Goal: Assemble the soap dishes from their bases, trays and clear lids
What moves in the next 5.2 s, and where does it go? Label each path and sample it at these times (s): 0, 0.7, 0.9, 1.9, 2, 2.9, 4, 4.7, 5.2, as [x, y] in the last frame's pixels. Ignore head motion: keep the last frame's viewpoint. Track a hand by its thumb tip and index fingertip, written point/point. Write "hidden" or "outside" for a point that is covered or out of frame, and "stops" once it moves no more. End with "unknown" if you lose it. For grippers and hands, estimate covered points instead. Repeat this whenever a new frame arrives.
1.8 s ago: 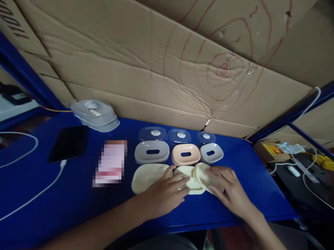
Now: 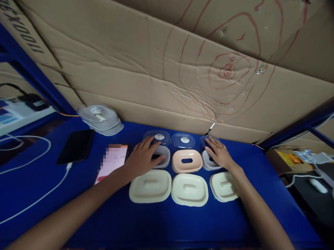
cream soap dish base: [150, 187] [150, 187] [150, 187] [150, 187] [150, 187] [153, 183] [163, 158] [169, 155] [186, 155]
gray slotted soap tray: [157, 157] [157, 157] [157, 157] [157, 157] [157, 157] [157, 157] [165, 156] [172, 154] [187, 153]
left hand: [163, 156]/[160, 143] [156, 176]/[160, 161] [149, 203]/[154, 185] [142, 203]/[155, 180] [143, 204]/[157, 179] [152, 182]/[163, 168] [157, 171]/[154, 139] [146, 144]/[153, 137] [160, 140]/[156, 125]
right hand: [206, 149]/[204, 140] [213, 152]/[211, 142] [193, 188]/[187, 178] [210, 164]/[207, 154] [211, 164]/[207, 153] [184, 187]/[179, 169] [176, 171]/[165, 161] [177, 168]/[171, 160] [191, 172]/[188, 162]

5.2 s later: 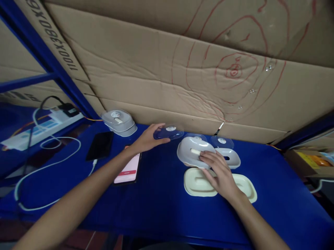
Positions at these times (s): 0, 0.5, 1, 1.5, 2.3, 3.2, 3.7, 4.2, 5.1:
cream soap dish base: [196, 153] [193, 169] [188, 186] [191, 196] [196, 186] [193, 180] [191, 174] [192, 174] [167, 140]
gray slotted soap tray: [196, 152] [193, 169] [188, 181] [187, 191] [190, 187] [190, 178] [187, 174] [188, 173] [168, 139]
clear lid with sticker: [169, 132] [178, 147] [187, 169] [182, 181] [180, 179] [181, 173] [178, 168] [178, 168] [168, 135]
left hand: [171, 139]/[166, 125] [169, 141]/[178, 152] [181, 175]/[187, 169] [184, 178]/[191, 180] [180, 175]/[190, 165] [179, 174]/[191, 156] [177, 173]/[184, 152] [178, 175]/[185, 154] [168, 149]/[166, 129]
right hand: [201, 169]/[198, 159] [208, 183]/[202, 171] [201, 189]/[197, 174] [202, 182]/[198, 164] [184, 222]/[193, 164] [174, 214]/[186, 177] [176, 204]/[187, 171] [179, 201]/[188, 168] [186, 185]/[182, 166]

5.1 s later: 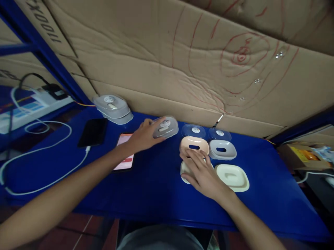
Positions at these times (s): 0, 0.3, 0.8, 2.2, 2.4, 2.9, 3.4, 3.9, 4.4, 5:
cream soap dish base: [192, 174] [192, 174] [190, 164] [176, 161] [175, 155] [173, 152] [171, 152] [174, 152] [177, 156] [186, 139]
peach slotted soap tray: [194, 147] [193, 146] [193, 144] [180, 160] [178, 155] [176, 152] [176, 152] [176, 152] [178, 156] [186, 137]
clear lid with sticker: [194, 131] [194, 131] [194, 131] [194, 137] [194, 135] [177, 149] [176, 151] [177, 150] [179, 153] [188, 134]
left hand: [165, 139]/[164, 119] [164, 135]/[164, 113] [184, 177]/[186, 163] [172, 146]/[176, 145] [168, 142]/[174, 142] [166, 139]/[174, 140] [165, 141]/[171, 139] [165, 140]/[170, 140] [170, 148]/[173, 143] [157, 134]/[160, 128]
right hand: [183, 174]/[179, 156] [191, 163]/[187, 152] [202, 153]/[195, 148] [192, 145]/[194, 129] [191, 144]/[194, 128] [179, 165]/[172, 141] [180, 165]/[170, 143] [180, 165]/[171, 142] [183, 170]/[174, 146] [194, 145]/[184, 133]

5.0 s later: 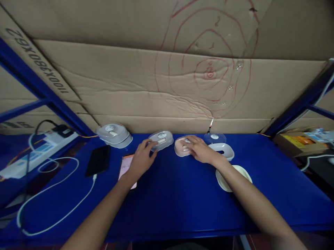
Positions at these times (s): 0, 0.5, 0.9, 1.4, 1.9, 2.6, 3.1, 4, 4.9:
cream soap dish base: [185, 148] [188, 141] [187, 138] stops
cream soap dish base: [234, 178] [234, 178] [234, 178] [225, 175] [185, 173] [186, 172] [181, 171] stops
peach slotted soap tray: [185, 147] [188, 140] stops
gray slotted soap tray: [221, 152] [221, 152] [221, 152] [221, 152] [219, 152] [185, 170] [182, 170] stops
clear lid with sticker: [186, 144] [189, 137] stops
clear lid with sticker: [214, 138] [214, 138] [214, 138] [214, 138] [214, 138] [214, 138] [215, 138] [187, 165] [188, 167]
left hand: [157, 150]/[159, 144] [159, 148]/[159, 139] [158, 151]/[160, 145] [174, 169]/[178, 158] [180, 187]/[184, 161] [186, 194]/[187, 160] [183, 188]/[187, 164] [182, 183]/[179, 149] [183, 185]/[184, 155]
right hand: [193, 152]/[182, 143] [196, 146]/[189, 143] [198, 141]/[190, 137] [220, 195]/[215, 181] [222, 162]/[218, 150] [192, 185]/[185, 178] [212, 152]/[211, 139] [195, 177]/[189, 165] [193, 181]/[183, 171]

